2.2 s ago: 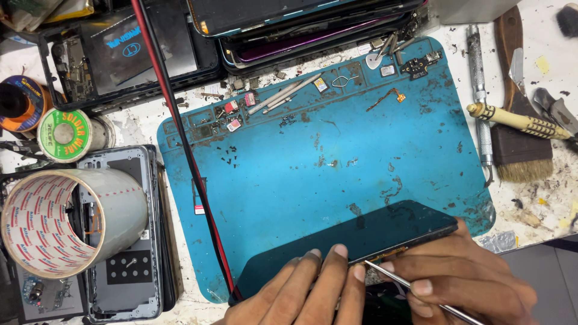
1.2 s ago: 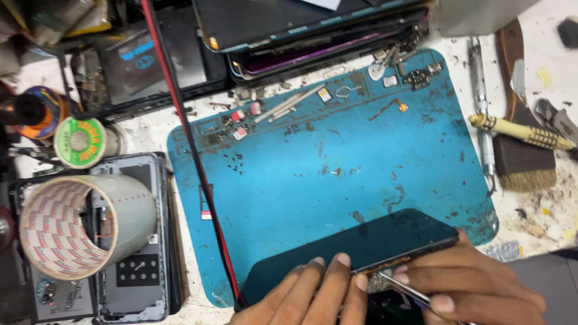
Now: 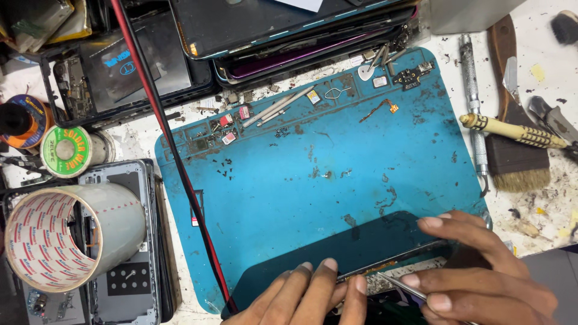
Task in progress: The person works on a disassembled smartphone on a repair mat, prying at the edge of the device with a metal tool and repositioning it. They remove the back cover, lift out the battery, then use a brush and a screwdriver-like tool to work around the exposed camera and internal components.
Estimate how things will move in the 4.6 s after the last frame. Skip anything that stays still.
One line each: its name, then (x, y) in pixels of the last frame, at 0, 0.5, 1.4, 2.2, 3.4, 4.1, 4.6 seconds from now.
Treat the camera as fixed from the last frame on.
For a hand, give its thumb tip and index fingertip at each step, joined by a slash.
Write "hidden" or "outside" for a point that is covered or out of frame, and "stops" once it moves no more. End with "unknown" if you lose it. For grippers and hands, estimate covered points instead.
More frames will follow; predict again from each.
left hand: (348, 283)/(359, 275) (345, 281)/(359, 274) (343, 285)/(356, 276) (341, 288)/(353, 277) (340, 285)/(353, 277) (342, 286)/(353, 275) (349, 286)/(347, 275)
right hand: (422, 295)/(440, 282) (420, 291)/(438, 279) (421, 292)/(441, 278) (424, 285)/(446, 276) (417, 295)/(440, 285) (410, 300)/(428, 289) (406, 305)/(421, 291)

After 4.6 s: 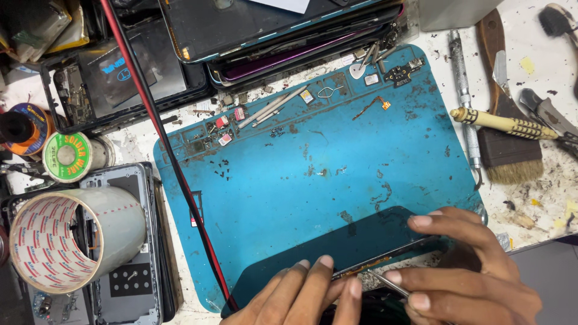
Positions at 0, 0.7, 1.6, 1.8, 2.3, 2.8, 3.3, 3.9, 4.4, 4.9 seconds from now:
opened smartphone: (337, 253) (339, 253) (340, 252) (340, 253) (339, 252) (342, 247) (312, 199) (312, 191) (310, 196) (308, 179)
metal tweezers: (419, 301) (405, 300) (410, 301) (412, 300) (423, 295) (484, 245) (476, 218) outside outside outside
left hand: (347, 281)/(344, 270) (340, 280)/(342, 273) (342, 282)/(342, 273) (342, 282)/(342, 273) (345, 282)/(342, 272) (346, 259)/(336, 257) (333, 236)/(299, 173) (332, 227)/(291, 162) (366, 271)/(343, 225) (349, 241)/(341, 204)
right hand: (402, 298)/(416, 283) (390, 298)/(400, 286) (391, 298)/(402, 289) (399, 298)/(407, 285) (411, 290)/(431, 277) (433, 231)/(444, 206) (408, 205)/(409, 157) (565, 95)/(535, 62) (493, 17)/outside outside

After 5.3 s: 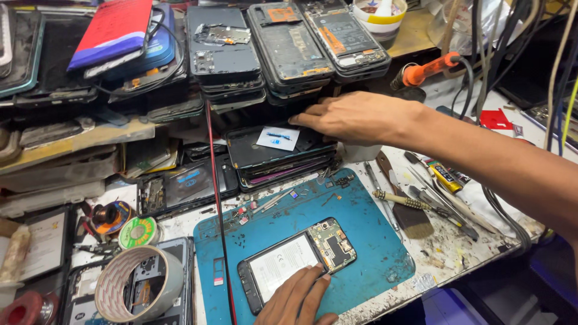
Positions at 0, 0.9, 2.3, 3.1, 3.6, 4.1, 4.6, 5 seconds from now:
black plastic motherboard cover: (309, 138) (319, 172) (326, 295) (336, 299) (360, 304) (398, 310) (396, 316) (406, 324)
wooden-handled paintbrush: (402, 199) (402, 199) (402, 199) (406, 202) (487, 244) (486, 275) (463, 276) (474, 286)
cream-handled screwdriver: (406, 201) hidden (411, 205) (414, 192) stops
left hand: (337, 317)/(325, 278) (314, 258)/(274, 207) outside/(269, 270) outside/(287, 266) outside/(315, 259) outside/(346, 250) outside/(346, 251) outside/(348, 254)
right hand: (326, 127)/(290, 114) (346, 194)/(332, 147) (429, 219)/(429, 202) (405, 227)/(416, 196) (455, 245)/(471, 225) (442, 279)/(469, 257) (414, 315)/(429, 282) (412, 314)/(429, 285)

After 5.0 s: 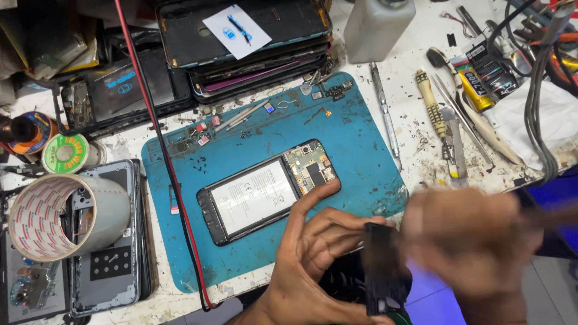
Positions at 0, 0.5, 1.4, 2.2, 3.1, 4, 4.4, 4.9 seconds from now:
black plastic motherboard cover: (384, 269) (371, 259) (355, 265) (348, 231) (310, 255) hidden hidden (450, 284)
wooden-handled paintbrush: (479, 233) (465, 211) (470, 195) (425, 274) (457, 132) stops
left hand: (383, 318)/(331, 179) (374, 306)/(325, 185) (352, 311)/(304, 205) (372, 256)/(319, 216) (341, 297)/(300, 233) outside/(368, 303) (336, 324)/(352, 271) (292, 227)/(263, 155)
right hand: (393, 252)/(421, 225) (425, 268)/(430, 245) (456, 217)/(443, 182) (389, 243)/(400, 230) (485, 138)/(487, 137) outside/(364, 324) outside/(359, 319) (507, 282)/(462, 271)

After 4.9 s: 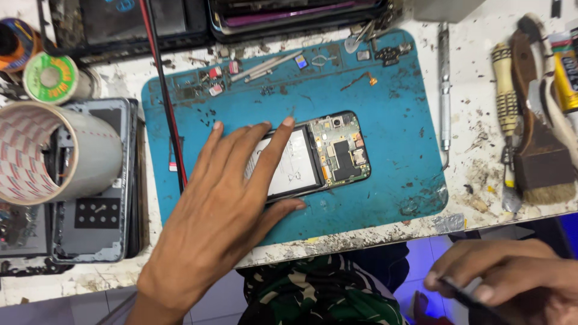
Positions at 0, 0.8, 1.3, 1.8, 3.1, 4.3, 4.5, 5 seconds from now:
opened smartphone: (289, 161) (280, 178) (281, 178) (282, 179) (285, 186) (283, 187) (281, 183) (276, 186)
black plastic motherboard cover: (470, 304) (419, 159) (416, 149) stops
left hand: (302, 208)/(284, 121) (318, 253)/(316, 200) (325, 261)/(323, 206) (327, 258)/(326, 207) (333, 262)/(321, 219) (336, 276)/(326, 204) (333, 276)/(325, 202) (327, 280)/(323, 209)
right hand: (535, 314)/(482, 289) (422, 202)/(433, 164) (375, 248)/(352, 213) (374, 243)/(353, 209) (385, 238)/(351, 210) (384, 216)/(343, 178) (383, 219)/(344, 181) (442, 224)/(468, 156)

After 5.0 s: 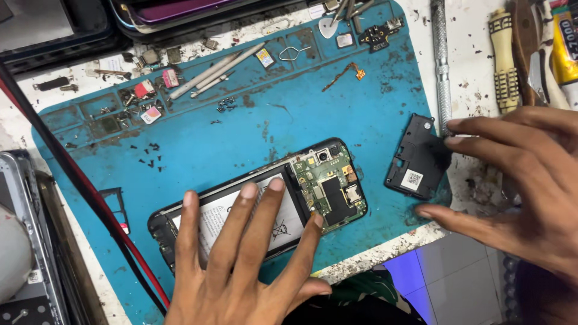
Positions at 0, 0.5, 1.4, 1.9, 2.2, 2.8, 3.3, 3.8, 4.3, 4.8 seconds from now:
opened smartphone: (258, 209) (263, 204) (263, 209) (258, 211) (257, 213) (259, 223) (252, 231) (248, 235) (248, 234) (261, 212)
black plastic motherboard cover: (418, 157) (421, 166) (330, 187) (329, 191) (328, 190) (329, 186) (325, 196) (322, 200) (320, 199) (331, 184)
left hand: (334, 301)/(317, 225) (330, 294)/(302, 212) (337, 300)/(328, 231) (336, 304)/(328, 233) (336, 302)/(328, 236) (349, 291)/(314, 258) (331, 281)/(314, 258) (311, 271)/(317, 233) (334, 266)/(316, 234) (340, 271)/(303, 220)
right hand: (435, 209)/(462, 140) (422, 207)/(429, 141) (386, 229)/(355, 186) (375, 218)/(351, 188) (376, 222)/(349, 188) (386, 205)/(374, 180) (380, 209)/(370, 185) (397, 253)/(374, 208) (392, 250)/(373, 211) (364, 243)/(361, 170)

